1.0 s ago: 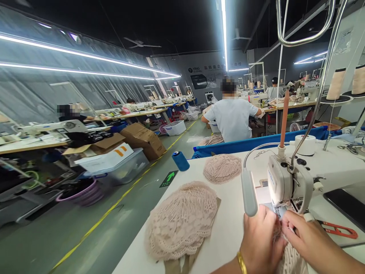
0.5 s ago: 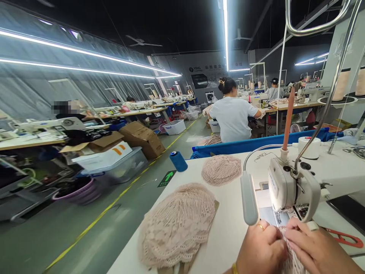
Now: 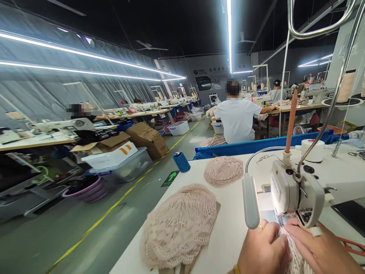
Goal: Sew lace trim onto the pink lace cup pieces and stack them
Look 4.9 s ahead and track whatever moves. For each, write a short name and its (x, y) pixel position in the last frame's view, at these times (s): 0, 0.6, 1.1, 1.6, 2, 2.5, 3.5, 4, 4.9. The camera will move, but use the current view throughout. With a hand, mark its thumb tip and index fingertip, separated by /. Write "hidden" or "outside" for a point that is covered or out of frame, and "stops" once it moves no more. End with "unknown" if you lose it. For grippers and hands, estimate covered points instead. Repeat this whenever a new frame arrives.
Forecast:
pink lace cup piece with tan lining: (295, 256) (296, 255) (293, 250) (293, 236) (292, 236) (291, 236) (292, 248) (293, 247) (291, 236)
left hand: (287, 246)/(281, 243) (283, 245)/(281, 241) (284, 256)/(279, 256) (274, 241)/(276, 242) (292, 256)/(277, 244) (284, 237)/(282, 241) (288, 263)/(285, 267) (283, 249)/(283, 248) (281, 235)/(284, 239)
right hand: (299, 236)/(284, 227) (299, 234)/(284, 225) (302, 247)/(293, 246) (300, 222)/(295, 226) (300, 221)/(296, 230) (301, 220)/(296, 228) (304, 273)/(305, 262) (297, 251)/(295, 235) (297, 232)/(287, 231)

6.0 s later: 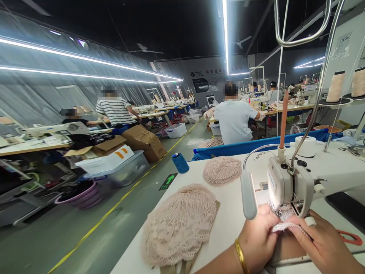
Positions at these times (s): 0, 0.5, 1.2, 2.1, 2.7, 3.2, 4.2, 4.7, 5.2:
pink lace cup piece with tan lining: (287, 231) (289, 231) (288, 232) (284, 228) (285, 228) (281, 229) (273, 234) (287, 242) (288, 241)
left hand: (272, 231)/(279, 237) (276, 231)/(282, 234) (287, 250)/(283, 253) (281, 242)/(277, 243) (280, 243)/(279, 244) (277, 230)/(276, 233) (260, 226)/(258, 232) (269, 242)/(268, 246) (282, 256)/(276, 249)

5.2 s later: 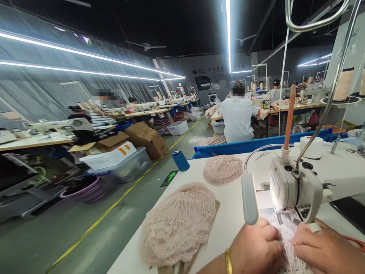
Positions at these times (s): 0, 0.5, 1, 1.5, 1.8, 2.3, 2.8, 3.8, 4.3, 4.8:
pink lace cup piece with tan lining: (289, 245) (287, 246) (289, 240) (286, 235) (286, 233) (285, 234) (280, 235) (281, 255) (285, 253) (280, 253)
left hand: (284, 260)/(277, 253) (279, 246)/(276, 239) (291, 266)/(280, 257) (277, 243)/(278, 242) (285, 257)/(282, 256) (278, 239)/(279, 242) (272, 228)/(274, 219) (269, 239)/(265, 243) (274, 242)/(278, 241) outside/(267, 226)
right hand: (311, 255)/(299, 263) (312, 244)/(291, 242) (311, 250)/(292, 250) (312, 241)/(290, 238) (312, 252)/(296, 256) (307, 239)/(287, 233) (303, 237)/(283, 233) unknown

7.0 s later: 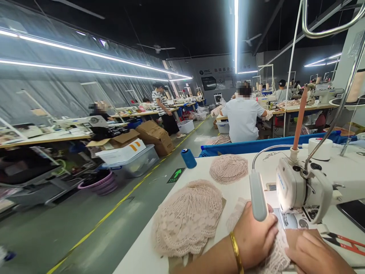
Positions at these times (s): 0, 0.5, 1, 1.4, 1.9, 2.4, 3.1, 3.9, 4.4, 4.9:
pink lace cup piece with tan lining: (279, 248) (277, 248) (276, 247) (277, 248) (284, 248) (285, 243) (286, 243) (287, 244) (286, 250) (288, 250)
left hand: (274, 231)/(277, 227) (272, 227)/(277, 220) (269, 224)/(276, 216) (271, 227)/(277, 220) (281, 241)/(282, 234) (282, 244)/(283, 235) (282, 244)/(286, 233) (283, 243)/(288, 232) (273, 241)/(267, 239) (273, 235)/(271, 242)

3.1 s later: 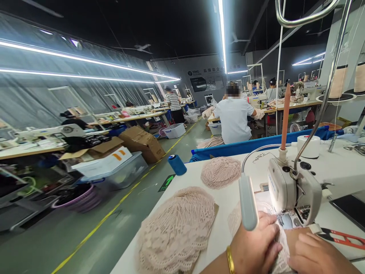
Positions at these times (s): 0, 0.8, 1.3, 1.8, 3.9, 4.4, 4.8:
pink lace cup piece with tan lining: (283, 245) (283, 246) (283, 253) (284, 253) (292, 258) (304, 273) (299, 267)
left hand: (278, 248)/(281, 235) (279, 246)/(284, 235) (270, 245)/(263, 244) (269, 240)/(267, 247) (287, 244)/(285, 252) (291, 268)/(283, 271) (284, 248)/(281, 257)
right hand: (295, 268)/(294, 271) (296, 261)/(294, 270) (306, 252)/(301, 264) unknown

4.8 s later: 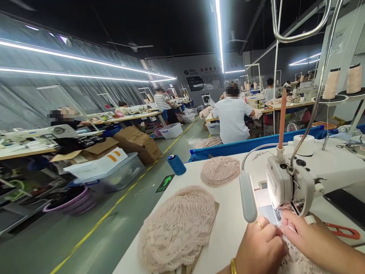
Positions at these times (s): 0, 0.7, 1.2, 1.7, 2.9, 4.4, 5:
pink lace cup piece with tan lining: (295, 257) (293, 252) (292, 247) (291, 244) (288, 240) (288, 237) (289, 233)
left hand: (282, 240)/(279, 249) (285, 247)/(282, 246) (286, 244)/(280, 249) (281, 237)/(278, 238) (277, 239)/(282, 234) (282, 244)/(279, 247) (290, 255)/(281, 250)

